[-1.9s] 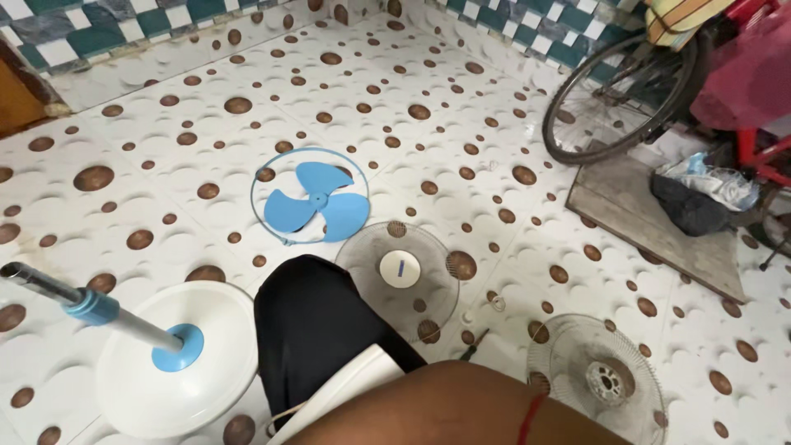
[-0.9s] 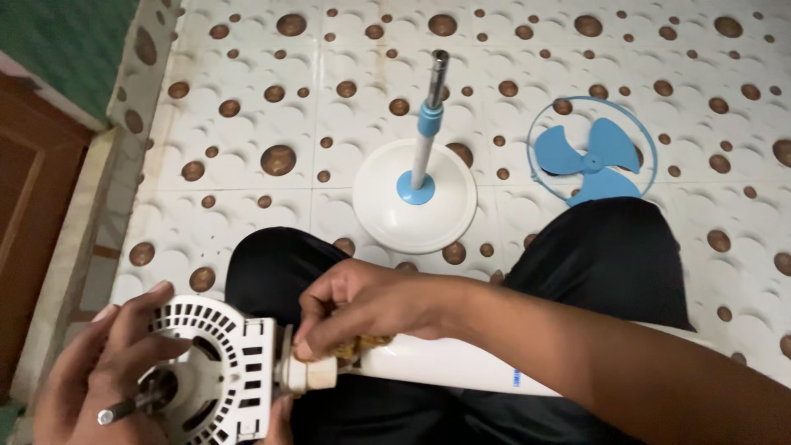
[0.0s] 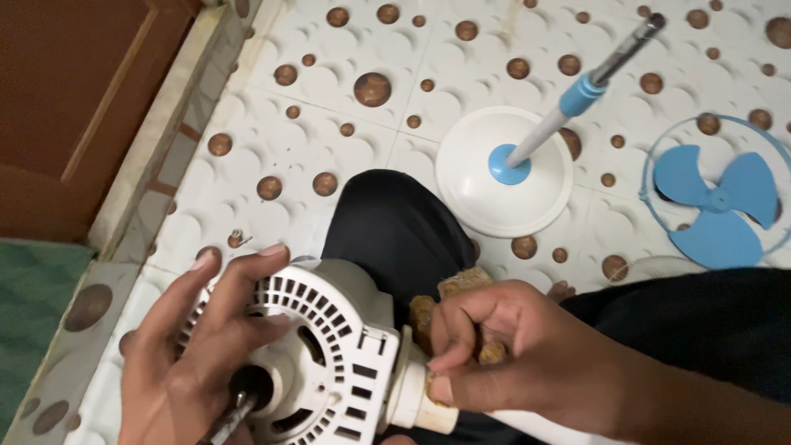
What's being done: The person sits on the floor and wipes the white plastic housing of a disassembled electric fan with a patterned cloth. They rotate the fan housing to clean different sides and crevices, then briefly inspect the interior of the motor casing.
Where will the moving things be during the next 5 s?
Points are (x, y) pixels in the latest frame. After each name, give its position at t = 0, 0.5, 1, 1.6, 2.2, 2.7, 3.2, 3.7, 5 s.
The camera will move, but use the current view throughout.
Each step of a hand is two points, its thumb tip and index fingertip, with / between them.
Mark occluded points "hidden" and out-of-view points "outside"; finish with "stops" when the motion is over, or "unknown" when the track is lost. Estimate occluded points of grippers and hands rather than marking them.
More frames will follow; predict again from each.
white fan motor housing with neck column: (319, 365) (317, 349) (333, 345) (336, 342) (337, 338) (335, 337) (329, 333) (329, 338) (330, 345)
yellow patterned cloth: (457, 309) (442, 284) (445, 281) (451, 282) (455, 276) (456, 278) (453, 279) (446, 282) (451, 290)
left hand: (312, 364)/(253, 336) (317, 351)/(283, 333) (325, 345)/(295, 320) (338, 347)/(294, 313) (367, 363)/(299, 320) (380, 374)/(295, 308) (382, 376)/(290, 301) (384, 373)/(288, 304) (329, 361)/(289, 308)
right hand: (437, 395)/(474, 380) (424, 383)/(462, 364) (418, 375)/(466, 359) (441, 389)/(480, 363) (439, 382)/(475, 362) (438, 379)/(473, 358) (443, 374)/(468, 358) (445, 378)/(465, 356) (436, 375)/(463, 364)

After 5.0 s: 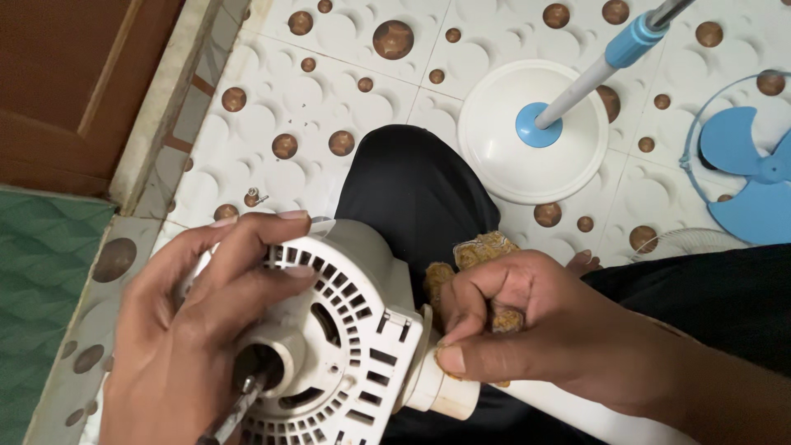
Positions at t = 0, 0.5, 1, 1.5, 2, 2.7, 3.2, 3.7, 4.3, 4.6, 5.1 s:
white fan motor housing with neck column: (331, 334) (323, 329) (330, 352) (332, 354) (329, 349) (340, 358) (327, 376) (333, 372) (330, 379) stops
yellow patterned cloth: (476, 266) (481, 267) (516, 329) (489, 265) (491, 277) (489, 273) (497, 271) (501, 269) (497, 270) (500, 268) (504, 277)
left hand: (330, 355)/(284, 288) (257, 256)/(292, 165) (453, 277)/(452, 187) (426, 249)/(426, 157) (421, 230)/(409, 150) (425, 266)/(435, 194) (446, 293)/(438, 300) (454, 293)/(435, 310) (435, 318)/(426, 317) (429, 312)/(428, 309) (426, 312)/(412, 319)
right hand: (454, 362)/(485, 350) (467, 365)/(493, 351) (478, 377)/(498, 360) (474, 378)/(471, 360) (475, 384)/(455, 364) (477, 371)/(472, 351) (483, 394)/(481, 375) (465, 384)/(470, 373) (469, 383)/(471, 371) (463, 383)/(465, 372) (459, 397)/(462, 388)

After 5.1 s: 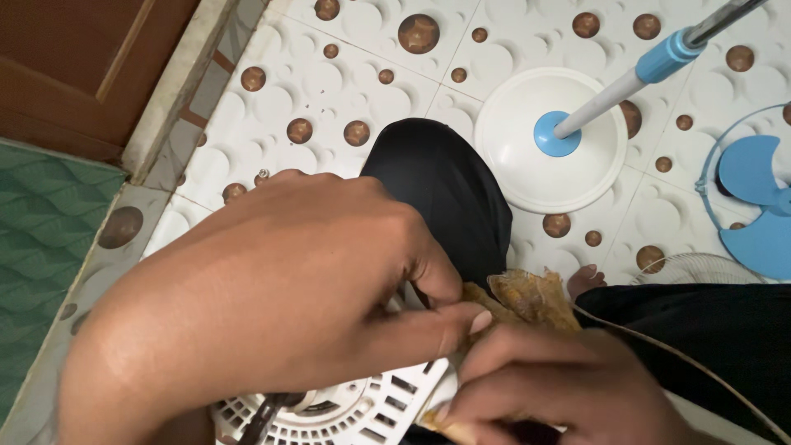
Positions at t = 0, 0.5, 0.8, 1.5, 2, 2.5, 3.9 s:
white fan motor housing with neck column: (346, 393) (346, 381) (343, 380) (338, 377) (343, 365) (345, 371) (337, 364)
yellow patterned cloth: (525, 303) (527, 360) (527, 359) (516, 291) (527, 349) (519, 297) (514, 298)
left hand: (446, 334)/(428, 336) (447, 318)/(443, 316) (451, 321)/(441, 320) (450, 315)/(438, 315) (449, 312)/(436, 308) (444, 304)/(427, 298) (458, 289)/(430, 292)
right hand: (468, 422)/(472, 412) (469, 387)/(463, 373) (474, 392)/(469, 377) (472, 398)/(468, 388) (464, 384)/(461, 374) (473, 413)/(474, 394) (467, 414)/(469, 397)

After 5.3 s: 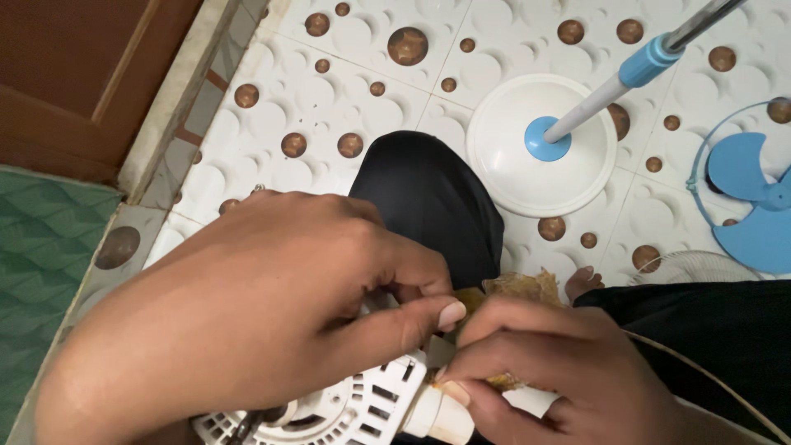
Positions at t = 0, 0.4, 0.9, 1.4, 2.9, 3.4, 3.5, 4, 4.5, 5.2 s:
white fan motor housing with neck column: (346, 396) (367, 396) (364, 390) (365, 394) (343, 390) (344, 391) (345, 396) (333, 390) (329, 392) (336, 386)
yellow patterned cloth: (517, 294) (518, 306) (516, 297) (510, 301) (503, 355) (509, 352) (508, 358) (505, 293) (515, 369) (501, 313)
left hand: (433, 325)/(424, 319) (433, 325)/(423, 322) (412, 331)/(409, 329) (413, 329)/(400, 325) (428, 286)/(394, 305) (434, 286)/(391, 310) (431, 290)/(387, 311) (439, 277)/(393, 301) (425, 283)/(402, 300) (423, 276)/(389, 294)
right hand: (457, 414)/(455, 400) (451, 417)/(457, 403) (447, 419)/(447, 416) (452, 415)/(452, 410) (447, 395)/(443, 391) (447, 388)/(444, 388) (450, 395)/(446, 393) (448, 419)/(444, 410) (455, 395)/(447, 387) (440, 426)/(443, 401)

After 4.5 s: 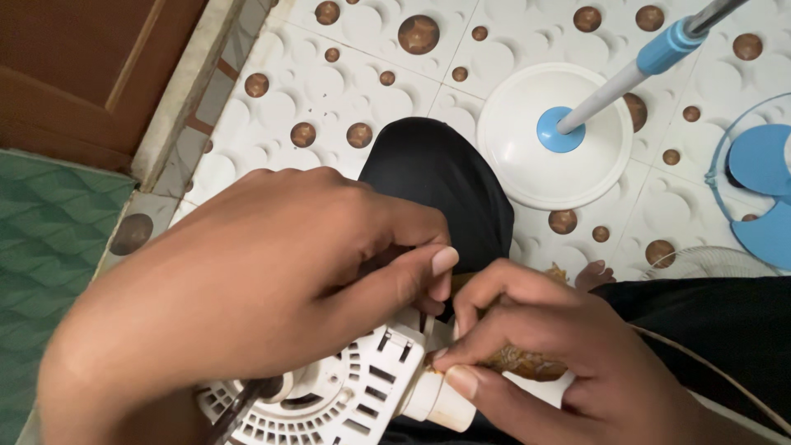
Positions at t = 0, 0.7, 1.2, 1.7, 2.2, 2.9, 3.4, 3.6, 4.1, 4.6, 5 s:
white fan motor housing with neck column: (334, 377) (341, 372) (353, 376) (370, 369) (378, 372) (349, 292) (341, 303) (334, 307) (321, 323) (333, 325) (341, 303)
yellow patterned cloth: (525, 361) (513, 303) (504, 278) (504, 335) (505, 347) (529, 305) (500, 299) (477, 290) (508, 264) (556, 270) (562, 263)
left hand: (435, 270)/(410, 286) (433, 262)/(397, 280) (409, 291)/(392, 298) (407, 289)/(390, 289) (390, 296)/(384, 296) (347, 332)/(346, 306) (371, 375)/(337, 317) (329, 314)/(347, 263) (388, 385)/(315, 311) (347, 397)/(340, 351) (365, 389)/(336, 338)
right hand: (463, 385)/(454, 377) (446, 415)/(450, 390) (452, 392)/(455, 384) (452, 380)/(455, 377) (446, 372)/(448, 371) (501, 326)/(509, 315) (471, 299)/(464, 299) (474, 278)/(478, 291) (496, 322)/(503, 298) (526, 326)/(539, 308) (546, 320)/(569, 318)

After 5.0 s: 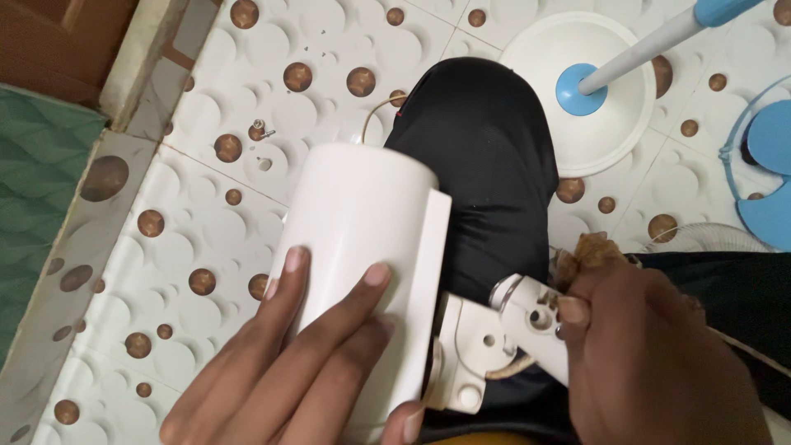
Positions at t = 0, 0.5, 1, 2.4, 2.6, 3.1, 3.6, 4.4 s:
white fan motor housing with neck column: (358, 290) (374, 265) (362, 287) (376, 350) (378, 317) (379, 311) (376, 316) (382, 322)
yellow patterned cloth: (591, 253) (603, 252) (620, 257) (562, 277) (577, 285) (596, 293) (569, 301) (573, 300)
left hand: (403, 393)/(361, 333) (451, 351)/(419, 288) (348, 286)/(302, 205) (519, 285)/(560, 231) (542, 283)/(573, 246) (544, 305)/(587, 297) (512, 270)/(560, 269) (513, 267)/(551, 269)
right hand: (571, 311)/(593, 310) (591, 287)/(610, 287) (578, 309)/(596, 312) (537, 358)/(545, 331) (543, 369)/(546, 337) (534, 380)/(521, 346) (507, 418)/(497, 383) (510, 403)/(497, 368)

